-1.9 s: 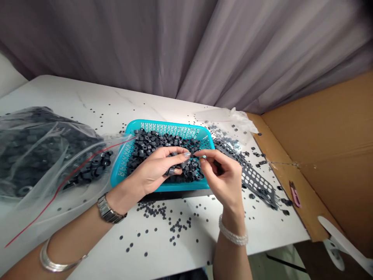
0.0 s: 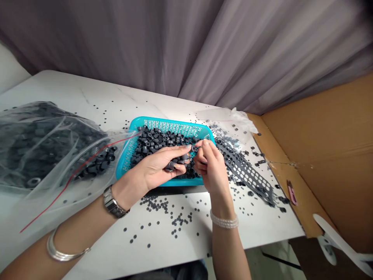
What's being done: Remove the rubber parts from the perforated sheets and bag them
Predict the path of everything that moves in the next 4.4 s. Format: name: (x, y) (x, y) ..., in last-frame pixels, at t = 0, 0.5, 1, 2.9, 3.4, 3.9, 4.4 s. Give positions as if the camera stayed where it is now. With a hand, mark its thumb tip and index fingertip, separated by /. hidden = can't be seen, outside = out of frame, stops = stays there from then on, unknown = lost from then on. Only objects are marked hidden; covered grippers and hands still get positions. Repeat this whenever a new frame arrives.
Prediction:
handful of black rubber rings: (176, 162) (175, 156) (172, 151) (174, 150) (175, 153) (171, 150) (171, 149)
left hand: (191, 149)/(190, 149) (183, 141)/(186, 142) (175, 138)/(180, 135) (173, 139)/(183, 134) (176, 139)/(188, 136) (174, 139)/(184, 135) (170, 139)/(180, 134)

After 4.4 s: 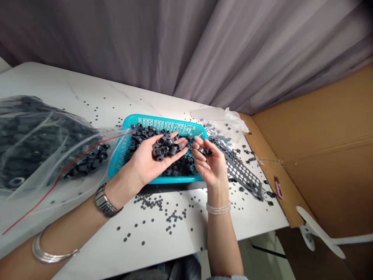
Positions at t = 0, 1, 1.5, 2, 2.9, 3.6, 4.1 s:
handful of black rubber rings: (166, 147) (165, 146) (164, 146) (166, 145) (164, 143) (157, 138) (157, 140)
left hand: (165, 137)/(175, 132) (166, 135)/(177, 129) (164, 134)/(175, 127) (167, 130)/(179, 123) (165, 129)/(176, 121) (159, 125)/(170, 116) (158, 127)/(168, 119)
right hand: (205, 140)/(196, 139) (205, 137)/(197, 137) (208, 142)/(201, 144) (186, 146)/(184, 159) (183, 145)/(182, 151) (190, 148)/(186, 145) (195, 143)/(190, 142)

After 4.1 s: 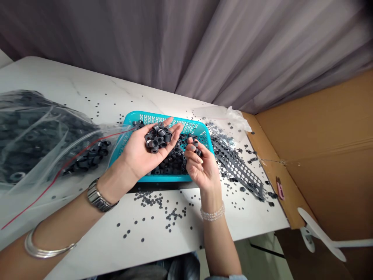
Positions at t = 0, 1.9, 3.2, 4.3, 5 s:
handful of black rubber rings: (158, 138) (157, 141) (161, 144) (163, 146) (170, 150)
left hand: (159, 125)/(169, 116) (157, 124)/(166, 116) (161, 129)/(170, 122) (167, 131)/(176, 122) (174, 136)/(183, 131)
right hand: (196, 141)/(191, 140) (149, 122)/(147, 129) (196, 143)/(189, 137) (185, 143)/(188, 143) (189, 142)/(186, 140)

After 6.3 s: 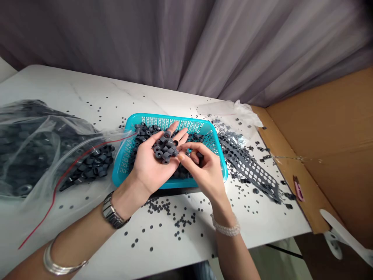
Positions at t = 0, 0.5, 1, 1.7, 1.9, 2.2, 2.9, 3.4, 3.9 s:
small bunch of black rubber rings: (199, 158) (197, 164) (196, 161) (194, 159) (196, 160) (193, 161) (199, 162) (197, 168) (201, 162)
right hand: (181, 153)/(181, 148) (191, 150)/(186, 148) (192, 144)/(189, 149) (192, 148)/(189, 154) (197, 146)/(191, 153) (193, 144)/(193, 152) (182, 150)/(185, 144) (190, 149)/(186, 148) (196, 145)/(191, 151)

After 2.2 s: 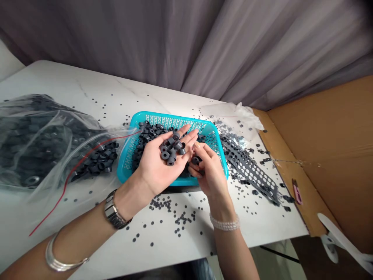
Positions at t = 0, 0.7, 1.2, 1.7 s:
right hand: (197, 143)/(197, 151) (186, 148)/(188, 143) (193, 148)/(190, 147) (200, 144)/(194, 150)

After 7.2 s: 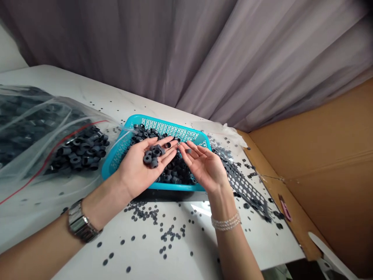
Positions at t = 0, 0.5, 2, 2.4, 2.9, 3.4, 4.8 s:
left hand: (158, 139)/(169, 136) (157, 138)/(171, 137) (160, 140)/(175, 140) (166, 145)/(173, 143) (167, 149)/(176, 142) (162, 142)/(172, 139) (157, 140)/(166, 136)
right hand: (196, 146)/(192, 142) (199, 146)/(189, 140) (197, 144)/(190, 146) (172, 153)/(168, 152) (193, 151)/(191, 148) (184, 146)/(181, 149) (175, 164)/(177, 164)

